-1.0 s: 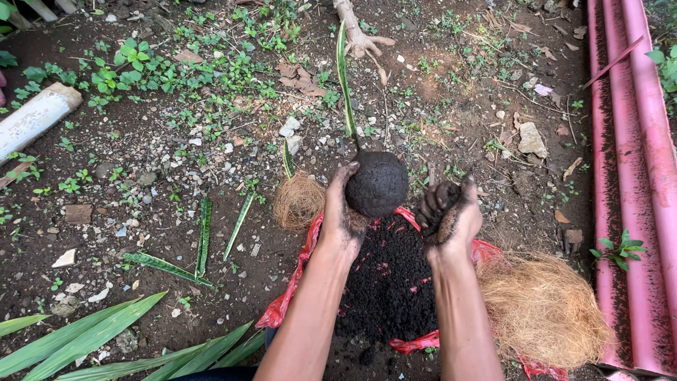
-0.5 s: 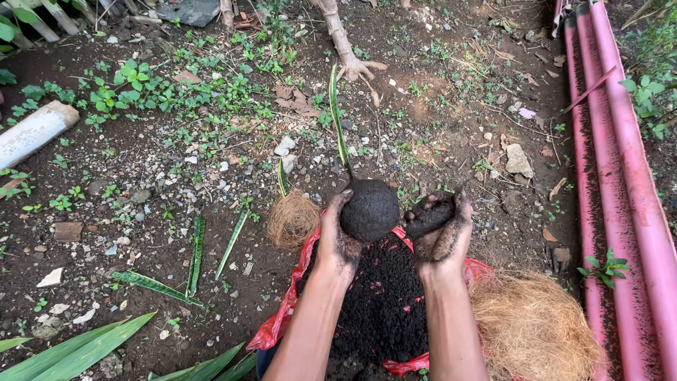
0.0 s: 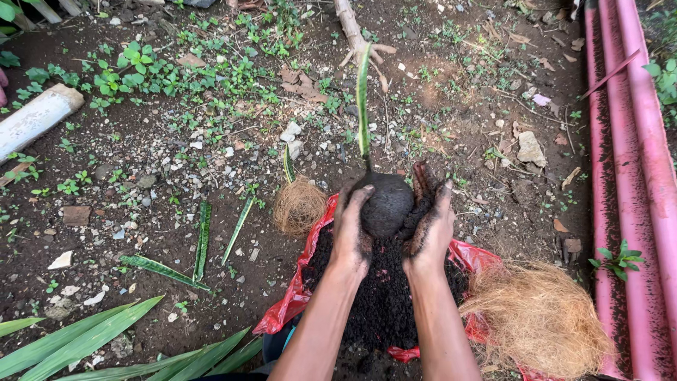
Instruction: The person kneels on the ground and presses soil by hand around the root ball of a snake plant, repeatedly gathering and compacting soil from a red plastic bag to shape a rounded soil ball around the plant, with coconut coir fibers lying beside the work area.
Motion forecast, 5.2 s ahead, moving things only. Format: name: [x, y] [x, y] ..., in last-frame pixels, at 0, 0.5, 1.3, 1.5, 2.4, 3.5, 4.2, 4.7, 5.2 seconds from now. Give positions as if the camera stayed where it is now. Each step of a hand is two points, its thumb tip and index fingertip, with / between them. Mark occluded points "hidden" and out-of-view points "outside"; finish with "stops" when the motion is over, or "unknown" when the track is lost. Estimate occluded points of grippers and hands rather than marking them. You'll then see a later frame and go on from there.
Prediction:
soil ball with snake plant: [385, 205] [382, 205] [387, 207] [386, 209] [374, 219] [384, 228] [387, 222] [386, 219] [381, 216]
left hand: [367, 190]/[367, 178] [379, 195]/[370, 178] [403, 211]/[376, 185] [406, 215]/[375, 185] [353, 192]/[354, 188] [349, 200]/[360, 201] [380, 200]/[376, 200] [370, 192]/[377, 194] [359, 190]/[368, 194]
right hand: [450, 185]/[421, 167] [428, 182]/[432, 149] [443, 189]/[446, 153] [491, 196]/[460, 153] [431, 194]/[401, 180] [427, 207]/[401, 202] [418, 203]/[404, 187] [417, 201]/[407, 186] [385, 213]/[393, 192]

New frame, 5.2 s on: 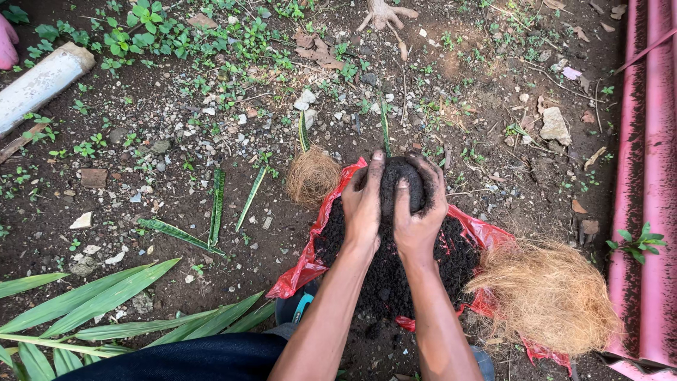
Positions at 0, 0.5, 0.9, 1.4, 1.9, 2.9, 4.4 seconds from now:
soil ball with snake plant: [398, 186] [400, 184] [392, 184] [385, 184] [391, 184] [399, 195] [407, 196]
left hand: [376, 159]/[384, 164] [393, 163]/[385, 158] [382, 161]/[371, 157] [365, 159]/[371, 154] [368, 159]/[376, 154] [372, 173]/[380, 171] [380, 171]/[392, 151]
right hand: [403, 183]/[412, 161] [411, 173]/[414, 164] [400, 183]/[403, 162] [369, 197]/[392, 157] [374, 202]/[391, 161] [429, 177]/[415, 179] [438, 171]/[426, 166]

